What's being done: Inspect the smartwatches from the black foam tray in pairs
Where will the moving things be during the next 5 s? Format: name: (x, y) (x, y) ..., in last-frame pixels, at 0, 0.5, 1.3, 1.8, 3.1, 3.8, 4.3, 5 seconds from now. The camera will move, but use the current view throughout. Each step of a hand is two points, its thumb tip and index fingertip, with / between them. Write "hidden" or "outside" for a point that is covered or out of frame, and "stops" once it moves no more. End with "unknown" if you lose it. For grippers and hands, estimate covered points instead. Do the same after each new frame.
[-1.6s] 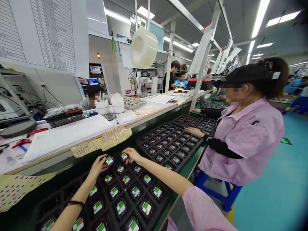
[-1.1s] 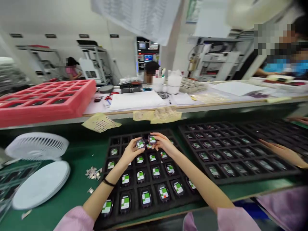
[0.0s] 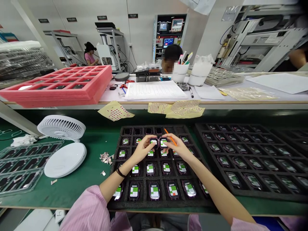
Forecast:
left hand: (156, 142)/(157, 138) (155, 141)/(157, 137) (155, 146)/(155, 132) (155, 142)/(155, 133) (156, 144)/(155, 134) (155, 141)/(157, 137) stops
right hand: (163, 142)/(163, 138) (164, 142)/(162, 137) (167, 139)/(164, 136) (167, 140)/(164, 136) (164, 145)/(163, 136) (166, 139)/(166, 139) (163, 145)/(164, 137) (168, 137)/(166, 137)

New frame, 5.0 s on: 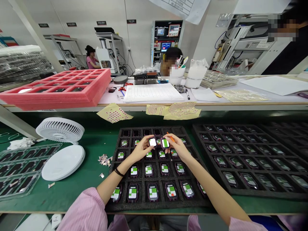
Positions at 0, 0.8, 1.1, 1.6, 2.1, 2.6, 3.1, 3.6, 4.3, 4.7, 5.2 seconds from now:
purple smartwatch: (153, 142) (152, 143) (150, 143) (151, 143) (150, 142) (152, 140) (150, 141) (148, 144) (153, 149) (155, 151) (156, 151)
purple smartwatch: (165, 143) (166, 143) (166, 143) (164, 141) (164, 141) (165, 141) (165, 141) (164, 142) (158, 148) (160, 151) (160, 151)
orange stick tool: (171, 138) hidden hidden hidden hidden hidden hidden hidden (162, 144) (164, 148) (163, 147)
left hand: (155, 146)/(155, 137) (155, 145)/(155, 139) (155, 145)/(153, 139) (152, 141)/(154, 137) (154, 145)/(154, 138) (153, 143)/(153, 132) (153, 144)/(153, 134) (151, 139)/(151, 140) (155, 153)/(159, 143) (160, 157)/(161, 145) (162, 159)/(162, 145)
right hand: (165, 138)/(164, 138) (165, 139)/(164, 137) (163, 141)/(165, 138) (162, 143)/(163, 137) (164, 141)/(164, 137) (164, 141)/(164, 136) (164, 140)/(164, 136) (163, 141)/(163, 137) (155, 150)/(153, 141) (159, 153)/(153, 146) (157, 154)/(154, 146)

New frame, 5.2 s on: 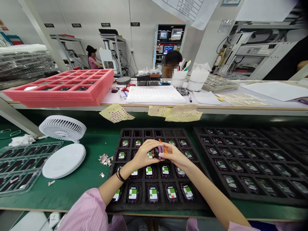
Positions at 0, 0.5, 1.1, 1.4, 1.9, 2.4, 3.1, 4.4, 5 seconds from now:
purple smartwatch: (157, 152) (156, 148) (156, 147) (156, 147) (155, 147) (157, 148) (156, 148) (148, 135) (169, 131)
purple smartwatch: (162, 152) (160, 148) (159, 147) (160, 147) (160, 146) (161, 148) (162, 146) (167, 143) (183, 133)
orange stick tool: (165, 148) (181, 137) (183, 145) (183, 146) (183, 149) (184, 151) (168, 147) (176, 144) (187, 129)
left hand: (163, 159)/(164, 146) (160, 155)/(160, 141) (159, 155)/(159, 140) (159, 154)/(159, 140) (160, 154)/(159, 140) (160, 155)/(160, 141) (158, 152)/(161, 141) (151, 140)/(145, 131) (170, 136)/(169, 127)
right hand: (159, 155)/(156, 147) (176, 136)/(170, 133) (186, 141)/(175, 149) (186, 142)/(175, 150) (178, 145)/(170, 152) (175, 146)/(166, 153) (156, 151)/(165, 148) (168, 140)/(172, 144) (181, 129)/(186, 131)

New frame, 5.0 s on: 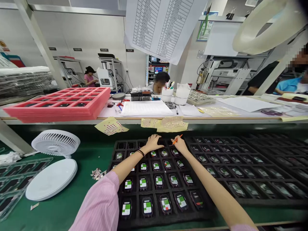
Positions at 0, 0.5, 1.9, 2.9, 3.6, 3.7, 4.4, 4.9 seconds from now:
purple smartwatch: (119, 155) (119, 156) (129, 146) (131, 140) (137, 139) stops
purple smartwatch: (131, 154) (131, 154) (146, 148) (149, 139) (149, 144) stops
orange stick tool: (178, 139) (140, 150) (154, 149) (157, 140) stops
left hand: (163, 146)/(162, 138) (121, 158)/(124, 152) (133, 150)/(129, 143) (135, 143)/(132, 135) (137, 137)/(140, 135) stops
right hand: (172, 139)/(177, 141) (137, 153)/(135, 153) (144, 153)/(143, 147) (145, 144)/(146, 136) (150, 139)/(147, 139) (150, 140)/(146, 138) (148, 142)/(147, 139) (150, 140)/(147, 138)

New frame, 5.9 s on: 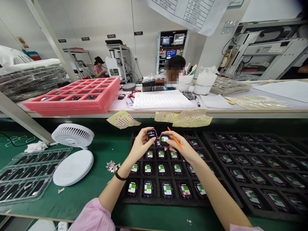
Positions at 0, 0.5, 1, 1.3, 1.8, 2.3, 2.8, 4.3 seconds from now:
left hand: (156, 138)/(154, 129) (153, 134)/(154, 129) (155, 136)/(154, 130) (154, 133)/(156, 135) (158, 140)/(156, 130) (153, 134)/(156, 134) (159, 140)/(157, 135) (157, 138)/(154, 130)

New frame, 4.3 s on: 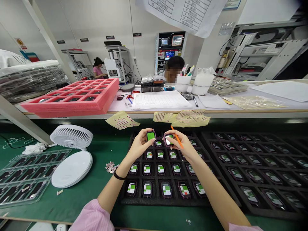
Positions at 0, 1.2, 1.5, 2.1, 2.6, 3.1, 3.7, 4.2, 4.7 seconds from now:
purple smartwatch: (151, 136) (157, 141) (157, 147) (159, 148) (158, 151) (159, 147) (157, 145) (158, 146) (158, 147)
purple smartwatch: (169, 139) (165, 142) (162, 146) (164, 148) (165, 150) (164, 147) (161, 144) (162, 145) (163, 146)
orange stick tool: (177, 137) (175, 138) (170, 144) (176, 147) (176, 149) (179, 140) (192, 148) (194, 149) (193, 152)
left hand: (155, 139)/(153, 131) (162, 148)/(159, 135) (159, 151)/(163, 140) (163, 154)/(167, 141) (163, 155)/(168, 143) (162, 153)/(164, 139) stops
right hand: (166, 137)/(165, 135) (165, 135)/(161, 137) (160, 143)/(157, 137) (165, 150)/(158, 142) (162, 155)/(158, 144) (165, 143)/(163, 135) (190, 136)/(175, 151) (186, 136)/(174, 152) (185, 139)/(171, 154)

